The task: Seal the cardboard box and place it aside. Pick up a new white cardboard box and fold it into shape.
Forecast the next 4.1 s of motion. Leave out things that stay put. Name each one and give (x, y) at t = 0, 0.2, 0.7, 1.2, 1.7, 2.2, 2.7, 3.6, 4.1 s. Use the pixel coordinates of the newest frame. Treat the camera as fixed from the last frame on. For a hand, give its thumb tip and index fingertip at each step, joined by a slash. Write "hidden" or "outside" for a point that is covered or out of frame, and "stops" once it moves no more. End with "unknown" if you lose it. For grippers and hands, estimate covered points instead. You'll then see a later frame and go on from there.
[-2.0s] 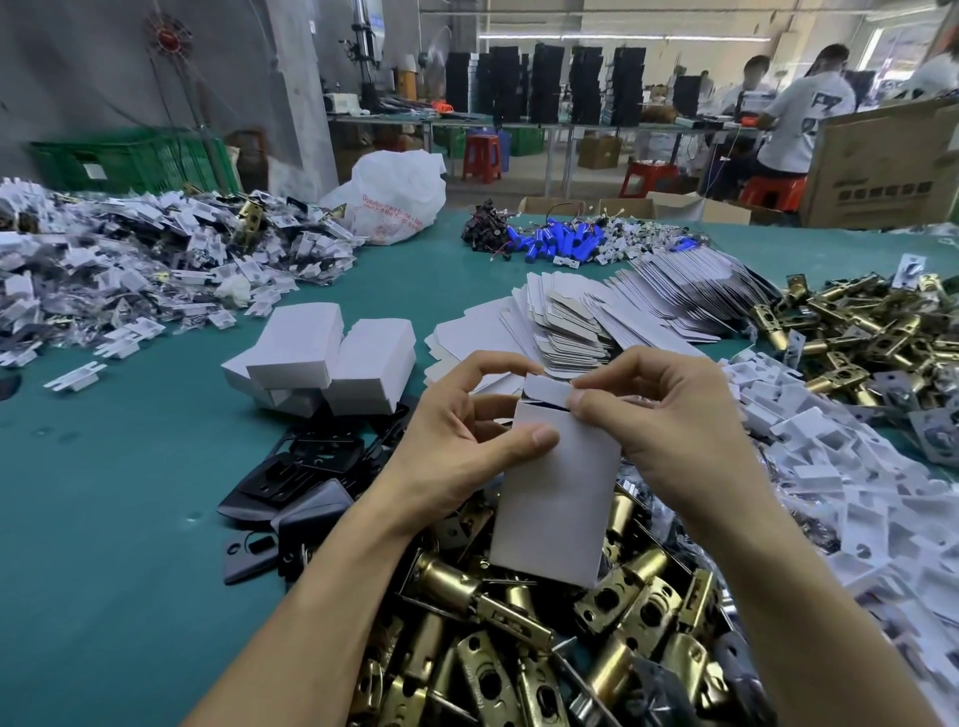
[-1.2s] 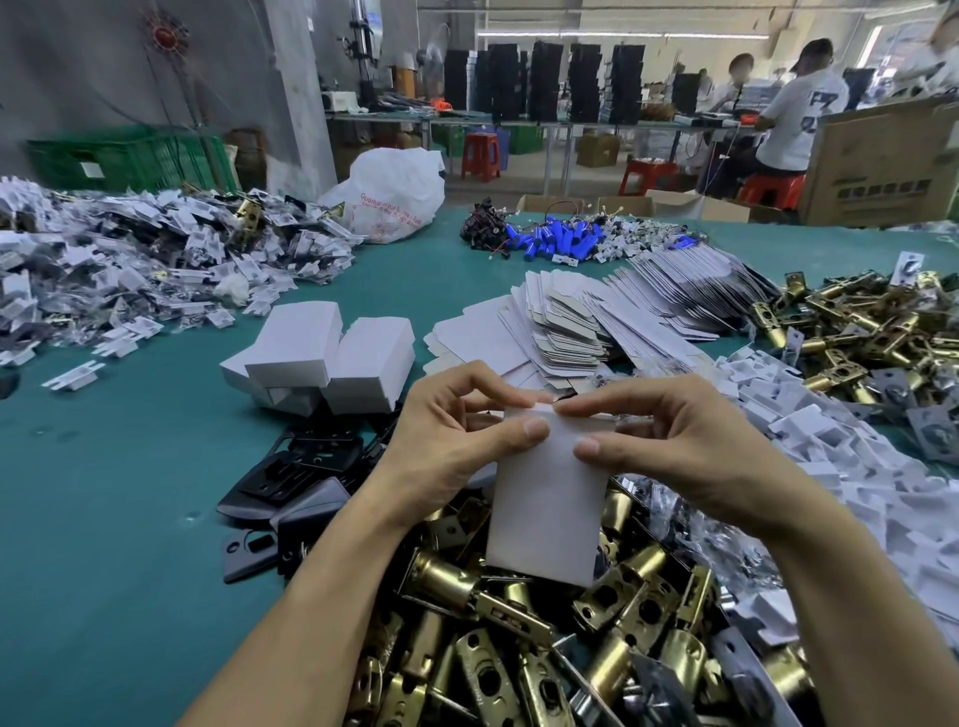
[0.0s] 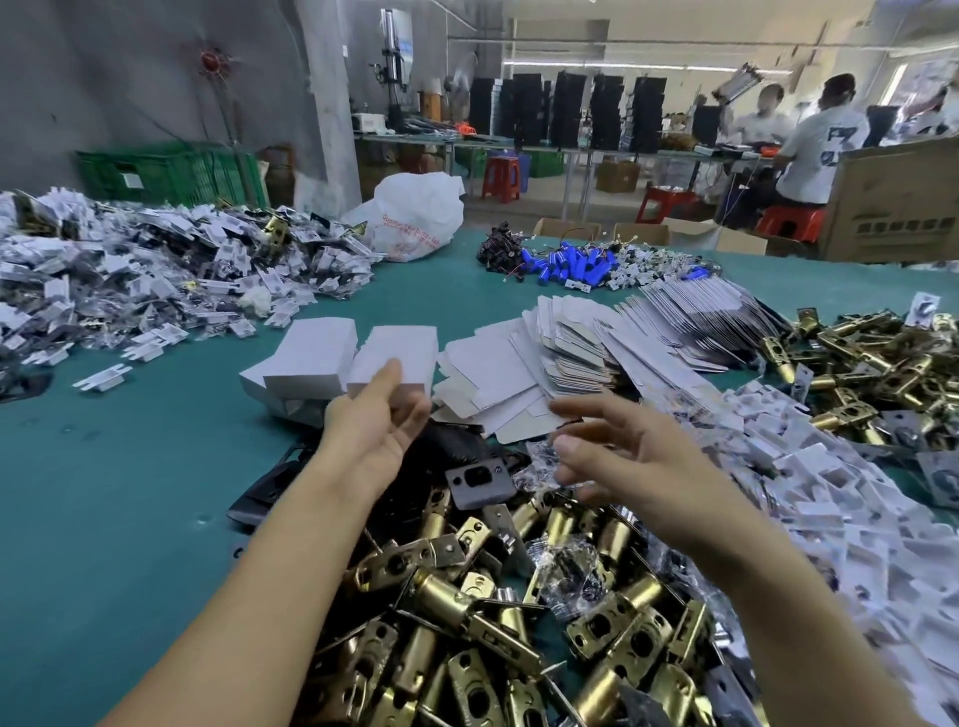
white cardboard box: (394, 361) (373, 354) stops
white folding cardboard box: (482, 364) (482, 364) (482, 364) (490, 367) (646, 354) (603, 370) (567, 384) (573, 398) (553, 427)
left hand: (405, 361)/(404, 378) (388, 354)/(381, 371) (473, 401)/(462, 383) (460, 367)/(450, 348) (547, 365)/(598, 325) (606, 384)/(504, 273) (617, 478)/(538, 302) (615, 454)/(582, 316) (615, 441)/(564, 346)
right hand: (556, 442)/(547, 400) (541, 468)/(528, 431) (550, 471)/(537, 445) (554, 465)/(541, 441) (618, 409)/(687, 332) (630, 378)/(632, 382) (599, 366)/(572, 411) (623, 359)/(622, 375) (579, 406)/(560, 384)

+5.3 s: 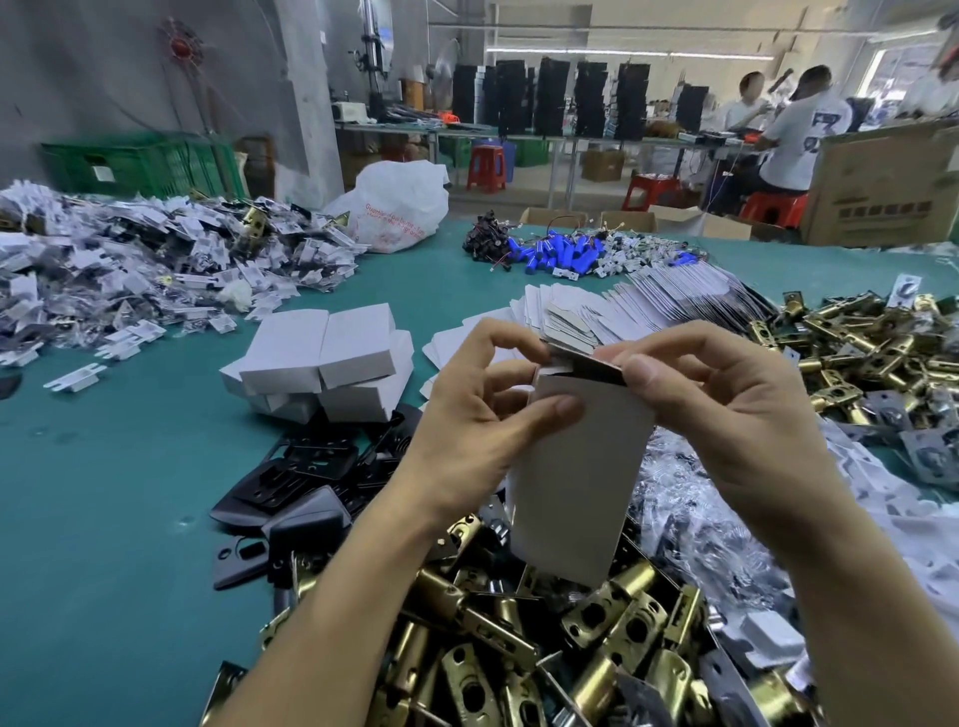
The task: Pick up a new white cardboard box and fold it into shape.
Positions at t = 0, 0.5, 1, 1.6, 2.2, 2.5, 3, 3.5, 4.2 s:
white folding cardboard box: (581, 465) (581, 469) (580, 472) (577, 482) (565, 474) (554, 467) (539, 460) (548, 470) (581, 419)
left hand: (574, 398)/(552, 359) (588, 404)/(565, 330) (583, 399)/(576, 332) (584, 407)/(573, 335) (566, 394)/(559, 355) (555, 383)/(547, 347) (537, 358)/(539, 329) (549, 356)/(543, 356) (580, 463)/(574, 346)
right hand: (637, 372)/(615, 363) (615, 379)/(615, 358) (628, 385)/(608, 362) (602, 385)/(604, 373) (597, 430)/(587, 366) (599, 425)/(606, 366) (593, 427)/(586, 371) (590, 402)/(576, 364) (563, 445)/(569, 323)

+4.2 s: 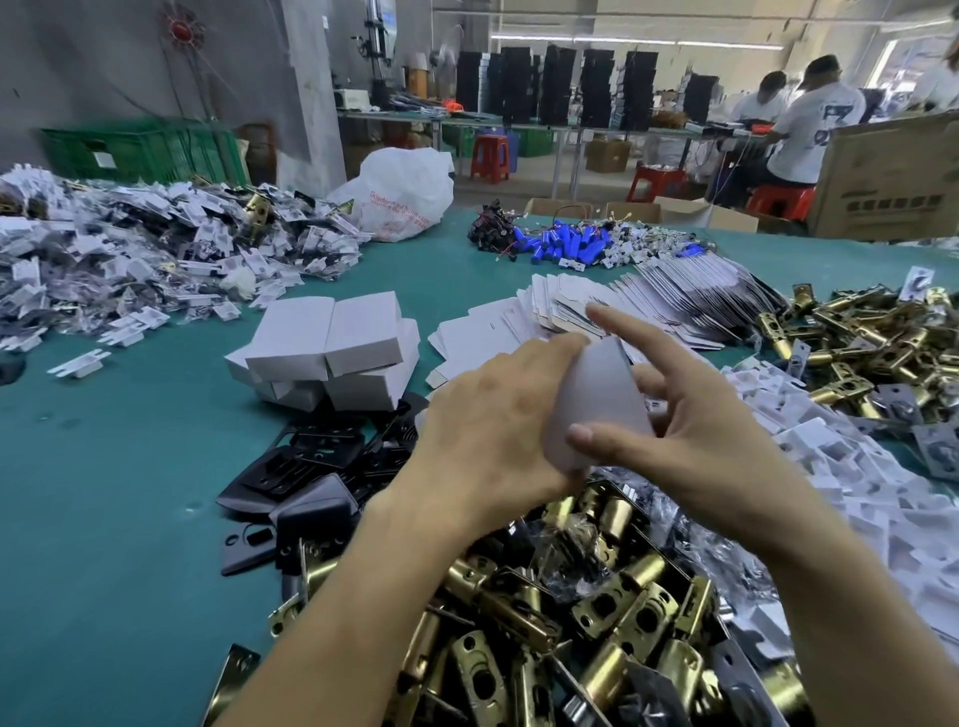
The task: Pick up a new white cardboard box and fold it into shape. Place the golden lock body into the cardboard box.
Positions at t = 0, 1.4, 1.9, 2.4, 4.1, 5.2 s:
white folding cardboard box: (593, 408) (526, 366) (469, 366) (468, 335) hidden (587, 421)
left hand: (591, 453)/(587, 335) (559, 328)/(528, 318) (549, 342)/(486, 305) (498, 336)/(485, 349) unknown
right hand: (577, 434)/(584, 310) (532, 387)/(532, 351) (510, 438)/(484, 400) (490, 483)/(502, 487) unknown

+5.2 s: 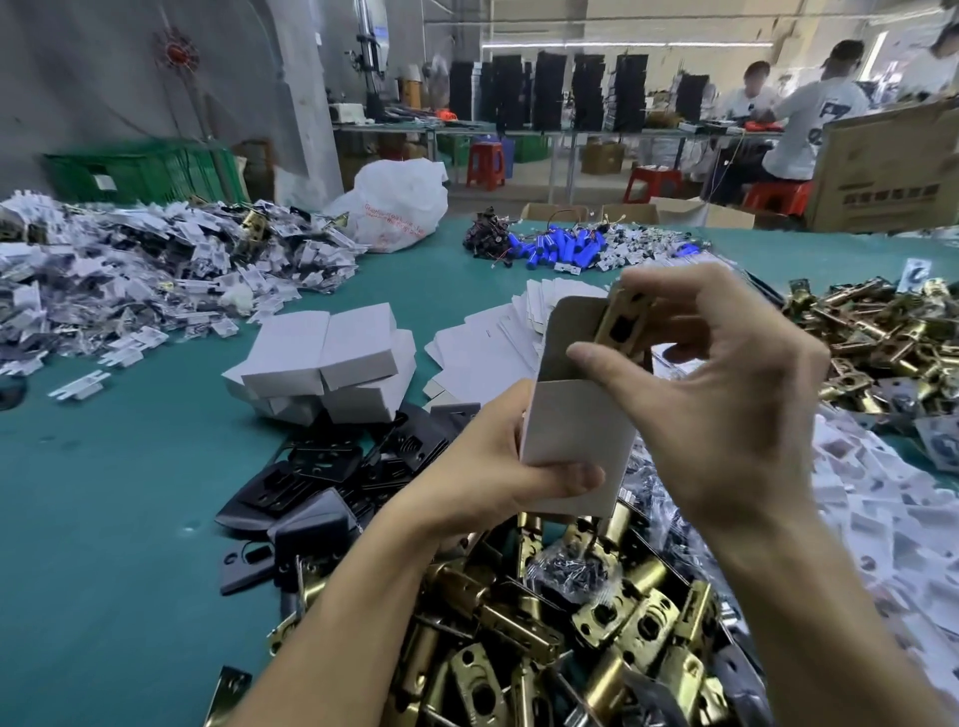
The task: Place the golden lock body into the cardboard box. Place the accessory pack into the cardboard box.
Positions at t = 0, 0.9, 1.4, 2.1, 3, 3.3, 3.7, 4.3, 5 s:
white folding cardboard box: (581, 427) (515, 384) (503, 363) (523, 375) (588, 446) (602, 469) (577, 414) (568, 399) (569, 401)
small white plastic accessory: hidden hidden hidden hidden (727, 379) (666, 400) (621, 353) (583, 334) hidden
left hand: (594, 475)/(580, 411) (583, 451)/(518, 349) (584, 425)/(513, 339) (575, 431)/(540, 373) (595, 506)/(589, 451) (600, 528)/(605, 477) (598, 465)/(590, 414) (603, 460)/(598, 431) (589, 476)/(576, 447)
right hand: (578, 342)/(624, 282) (562, 405)/(555, 361) (684, 403)/(666, 383) (814, 494)/(779, 465) (713, 322)/(725, 325) (629, 367)/(681, 342) (632, 351)/(618, 302) (616, 306)/(603, 264) (610, 353)/(592, 383)

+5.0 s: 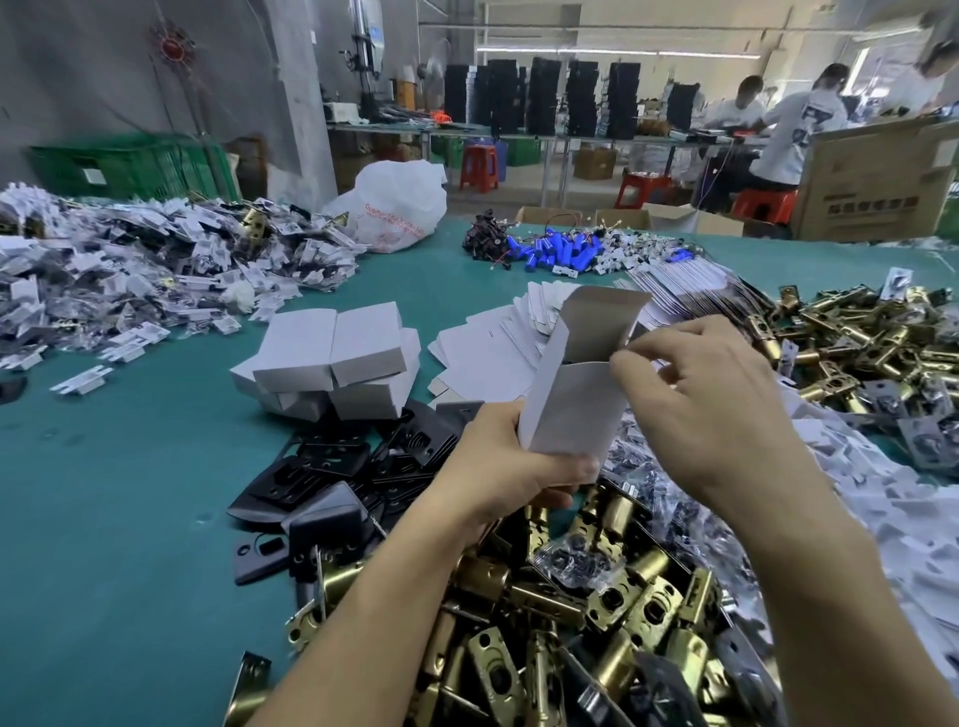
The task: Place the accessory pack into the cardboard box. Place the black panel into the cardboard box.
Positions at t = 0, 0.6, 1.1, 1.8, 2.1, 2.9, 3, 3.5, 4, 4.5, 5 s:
white folding cardboard box: (577, 397) (433, 297) (446, 305) (451, 304) (458, 303) (462, 317) (459, 318) (477, 320) (574, 407) (584, 419) (579, 420)
black panel: hidden hidden hidden hidden hidden hidden hidden (567, 460) (628, 348) (607, 360) hidden
left hand: (596, 469)/(583, 441) (481, 345)/(461, 340) (490, 352)/(469, 347) (501, 349)/(480, 344) (508, 350)/(488, 344) (508, 365)/(488, 353) (506, 364)/(483, 353) (531, 383)/(492, 360) (576, 490)/(570, 444) (580, 503)/(579, 454) (578, 504)/(578, 461)
right hand: (620, 351)/(602, 380) (474, 425)/(478, 406) (413, 449)/(439, 399) (460, 422)/(461, 432) (493, 440)/(482, 446) (499, 474)/(492, 443) (505, 468)/(493, 436) (568, 453)/(571, 461) (628, 351)/(620, 319) (638, 353)/(618, 323) (613, 360)/(597, 342)

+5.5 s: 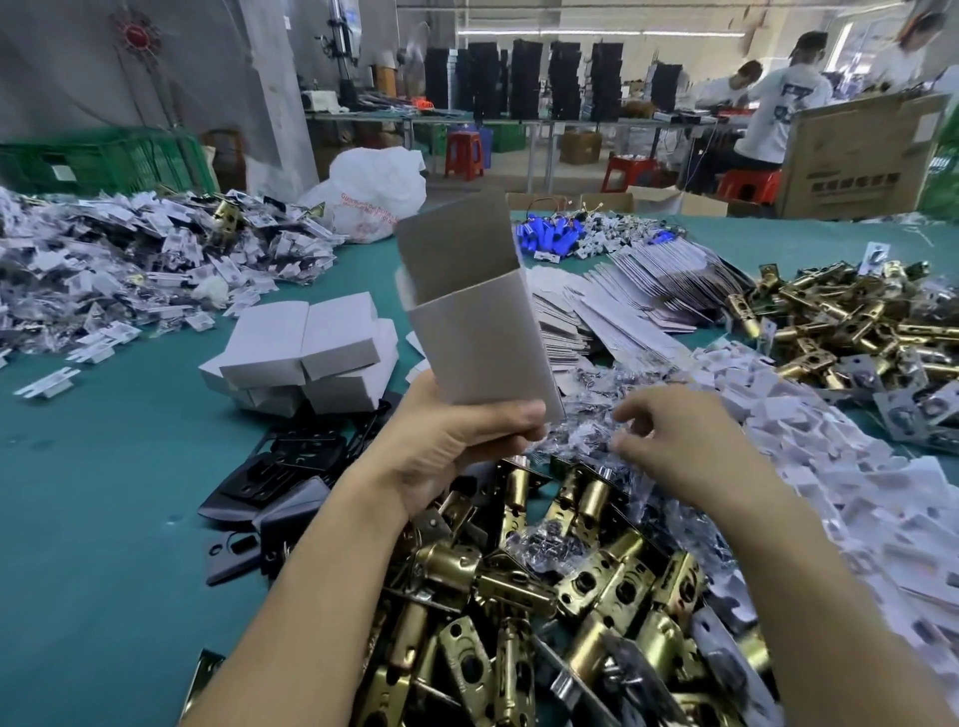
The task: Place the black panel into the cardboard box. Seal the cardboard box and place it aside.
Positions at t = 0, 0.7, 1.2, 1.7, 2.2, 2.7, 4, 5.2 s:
white folding cardboard box: (479, 330) (511, 365) (553, 414) (547, 409) (545, 422) (537, 393) (565, 465) (568, 475)
clear bag of screws: hidden (624, 406) (607, 322) hidden hidden hidden hidden hidden
left hand: (548, 424)/(537, 389) (543, 434)/(517, 407) (559, 500)/(555, 460) (558, 493)/(553, 458) (553, 500)/(544, 463) (563, 465)/(550, 437) (569, 427)/(560, 396) (559, 427)/(522, 409)
right hand: (607, 438)/(606, 411) (633, 380)/(619, 380) (642, 282)/(641, 274) (552, 350)/(553, 327) (530, 391)/(523, 395) (571, 349)/(577, 298) (602, 443)/(606, 409) (578, 404)/(581, 395)

